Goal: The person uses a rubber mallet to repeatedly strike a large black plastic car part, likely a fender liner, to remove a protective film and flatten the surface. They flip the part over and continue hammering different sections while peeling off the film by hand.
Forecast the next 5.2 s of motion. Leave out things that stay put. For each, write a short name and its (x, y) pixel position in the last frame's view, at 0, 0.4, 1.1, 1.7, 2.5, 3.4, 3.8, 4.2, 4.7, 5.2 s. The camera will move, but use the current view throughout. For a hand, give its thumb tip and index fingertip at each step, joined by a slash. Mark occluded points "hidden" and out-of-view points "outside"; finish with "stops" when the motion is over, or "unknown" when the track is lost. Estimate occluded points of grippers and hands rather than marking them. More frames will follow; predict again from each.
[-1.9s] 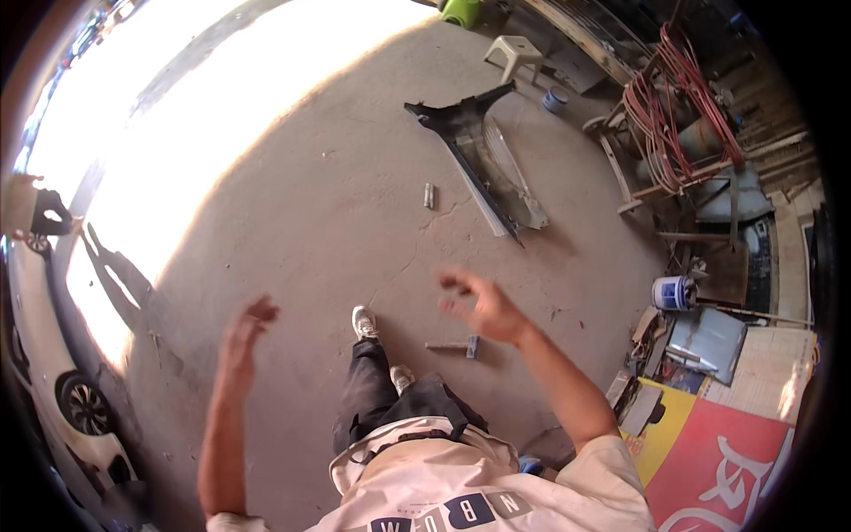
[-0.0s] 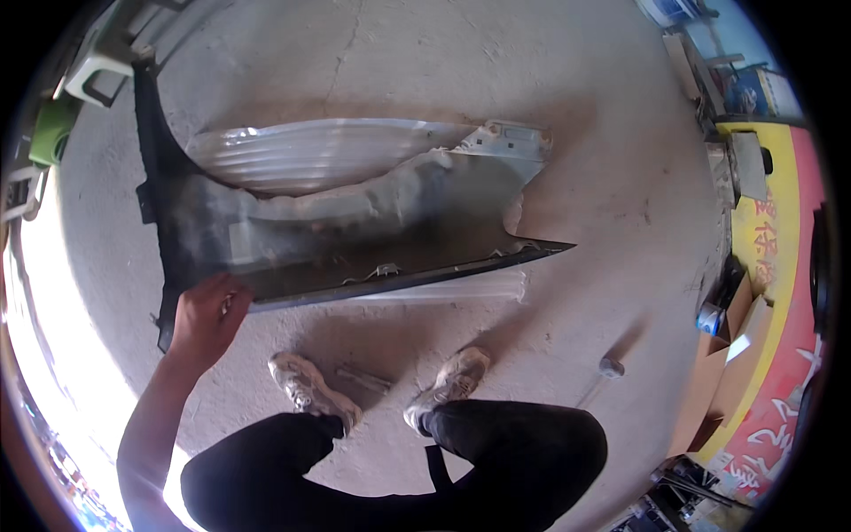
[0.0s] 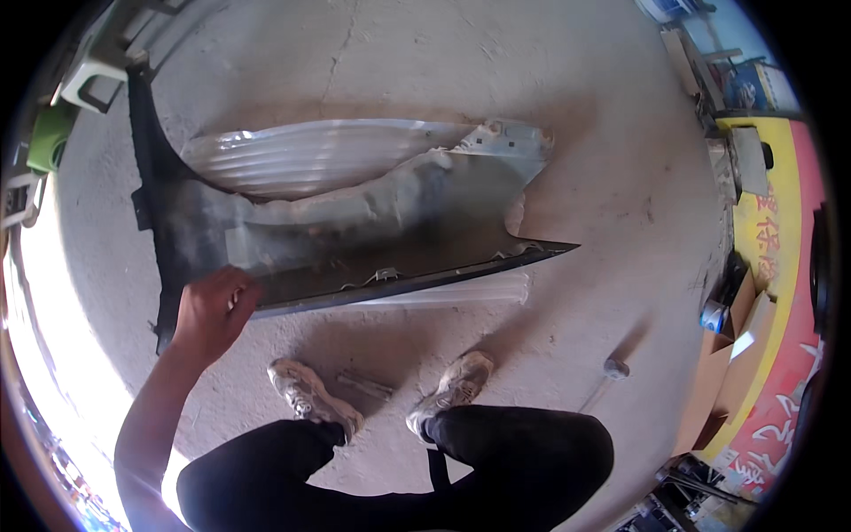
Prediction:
rubber mallet with wooden handle: (608, 380) (608, 380) (608, 380) (598, 386) (622, 351) (444, 238) (437, 236) (390, 225) (279, 225) (162, 214)
black car fender panel: (332, 239) (332, 239) (332, 239) (332, 239) (331, 239) (322, 244) (312, 229) (283, 242) (266, 246) (278, 242)
left hand: (245, 295)/(243, 296) (256, 259)/(251, 260) (241, 290)/(237, 286) (164, 320)/(160, 321) (157, 297)/(142, 289) (160, 273)/(167, 291) (160, 245)/(160, 259) (163, 275)/(157, 270) (282, 339)/(264, 336) (289, 280)/(279, 293)
right hand: (499, 465)/(496, 467) (488, 445)/(483, 447) (596, 347)/(601, 340) (575, 410)/(589, 407) (606, 372)/(599, 378) (472, 304)/(483, 316) (493, 291)/(512, 282) (468, 257)/(494, 239) (345, 232)/(360, 207) (257, 223)/(282, 205)

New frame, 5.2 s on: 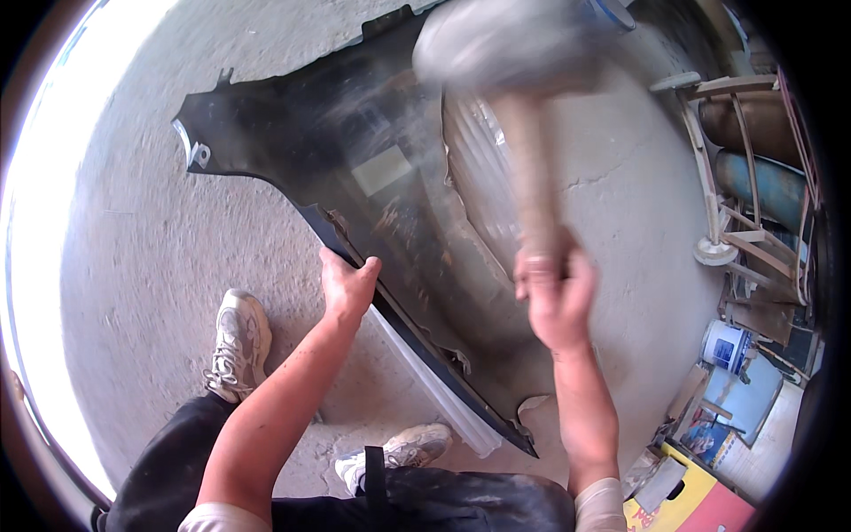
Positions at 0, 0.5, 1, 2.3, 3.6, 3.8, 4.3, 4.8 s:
rubber mallet with wooden handle: (525, 117) (540, 82) (516, 87) (566, 196) (426, 144) (385, 136) (501, 101) (509, 136)
left hand: (372, 258)/(342, 248) (369, 254)/(337, 247) (363, 249)/(334, 244) (379, 250)/(344, 246) (370, 248)/(342, 249) (358, 244)/(335, 245) (369, 247)/(350, 232) (366, 245)/(353, 242)
right hand: (532, 257)/(528, 256) (547, 216)/(533, 232) (540, 216)/(524, 234) (524, 281)/(508, 257) (431, 226)/(461, 228) (421, 208)/(451, 214) (529, 235)/(537, 239) (543, 259)/(550, 268)

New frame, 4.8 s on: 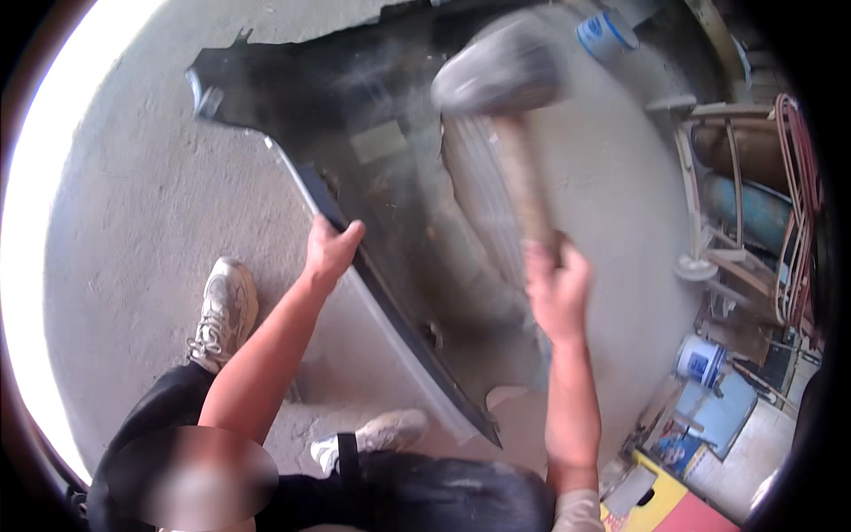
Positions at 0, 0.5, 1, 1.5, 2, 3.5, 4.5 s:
rubber mallet with wooden handle: (513, 136) (466, 167) (460, 177) (454, 223) (452, 248) (445, 190) (464, 107)
left hand: (362, 227)/(349, 223) (358, 219)/(351, 216) (364, 224)/(347, 217) (364, 225)/(345, 223) (367, 210)/(344, 211) (357, 219)/(341, 217) (359, 221)/(342, 219)
right hand: (535, 250)/(539, 261) (495, 246)/(511, 266) (490, 245)/(503, 271) (485, 287)/(505, 298) (491, 293)/(507, 298) (467, 254)/(487, 262) (488, 205)/(480, 236)

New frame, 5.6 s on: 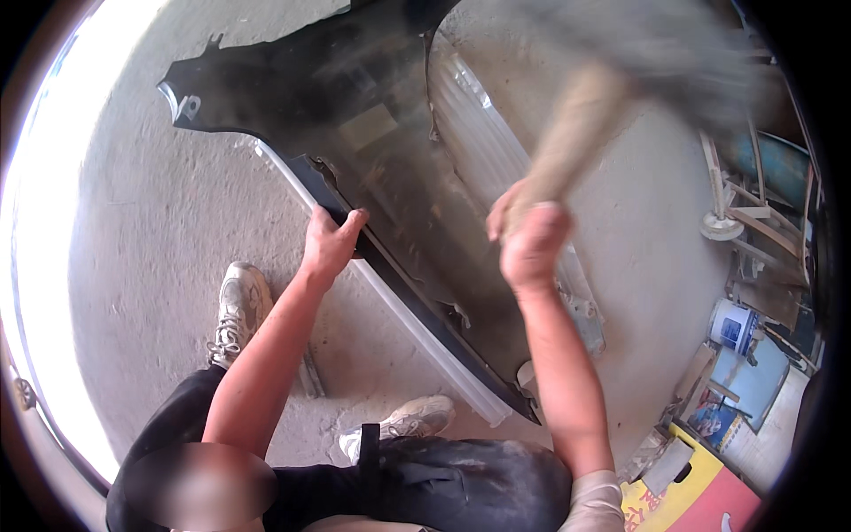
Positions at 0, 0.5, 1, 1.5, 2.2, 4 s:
rubber mallet with wooden handle: (592, 104) (448, 145) (426, 199) (463, 242) (484, 216) (481, 253)
black car fender panel: (396, 177) (398, 180) (378, 164) (396, 172) (404, 173) (422, 191)
left hand: (361, 210)/(345, 211) (362, 204)/(347, 204) (408, 267)/(381, 252) (427, 280)/(397, 272) (469, 307)/(416, 298) (468, 336)/(447, 334)
right hand: (530, 193)/(495, 223) (479, 217)/(496, 236) (471, 251)/(483, 253) (491, 293)/(504, 301) (523, 287)/(535, 294) (527, 276)/(536, 281)

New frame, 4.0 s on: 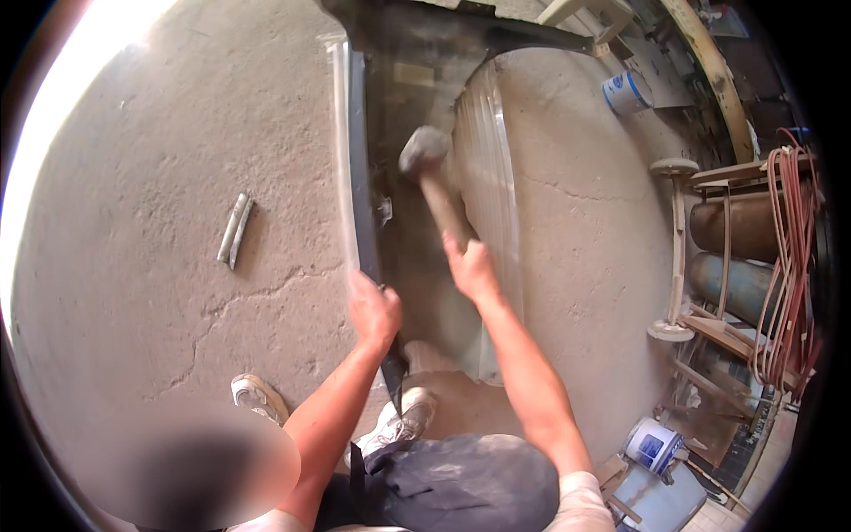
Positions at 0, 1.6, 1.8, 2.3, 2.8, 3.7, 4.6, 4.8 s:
rubber mallet with wooden handle: (433, 184) (432, 140) (515, 86) (618, 72) (508, 105) (448, 242) (692, 166) (718, 426)
left hand: (384, 289)/(365, 279) (371, 280)/(353, 271) (365, 283)/(346, 274) (365, 283)/(348, 270) (361, 279)/(341, 266) (374, 275)/(354, 264) (362, 269)/(341, 258) (363, 268)/(341, 256)
right hand: (467, 217)/(472, 238) (453, 182)/(458, 211) (484, 167)/(467, 201) (601, 200)/(567, 197) (533, 221)/(513, 254) (445, 322)/(456, 336) (661, 312)/(615, 322) (639, 405)/(606, 340)

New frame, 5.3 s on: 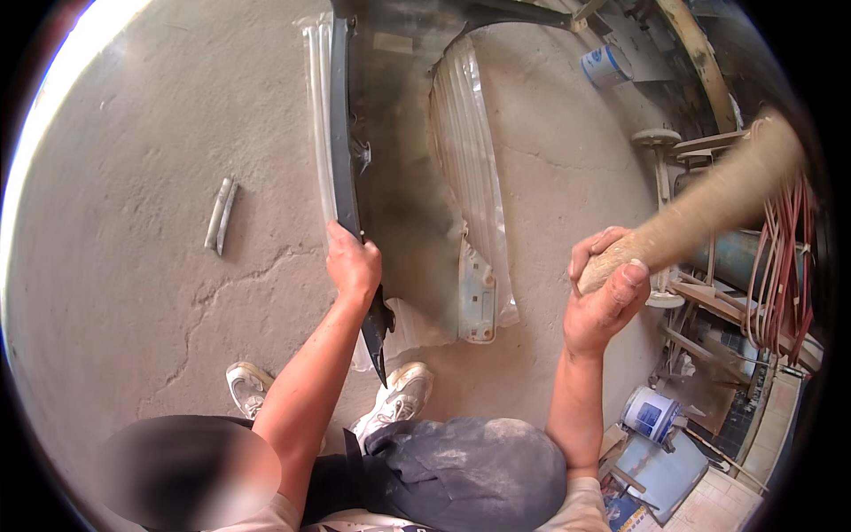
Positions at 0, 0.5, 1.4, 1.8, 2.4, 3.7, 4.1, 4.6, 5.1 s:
rubber mallet with wooden handle: (725, 193) (581, 65) (424, 156) (707, 135) (709, 122) (421, 135) (436, 148) (650, 138) (622, 65)
black car fender panel: (396, 113) (401, 111) (399, 96) (390, 112) (385, 112) (381, 104) (392, 105) (387, 108) (382, 108)
left hand: (361, 240)/(340, 229) (363, 242)/(343, 231) (364, 245)/(346, 231) (348, 246)/(329, 232) (345, 248)/(327, 233) (356, 251)/(334, 230) (363, 252)/(339, 226) (353, 253)/(328, 226) (346, 247)/(324, 224)
right hand: (637, 263)/(595, 244) (565, 209)/(539, 230) (428, 240)/(445, 257) (544, 149)/(532, 159) (562, 119)/(554, 133) (433, 182)/(450, 208) (442, 201)/(448, 219) (575, 173)/(524, 165) (558, 114)/(511, 117)

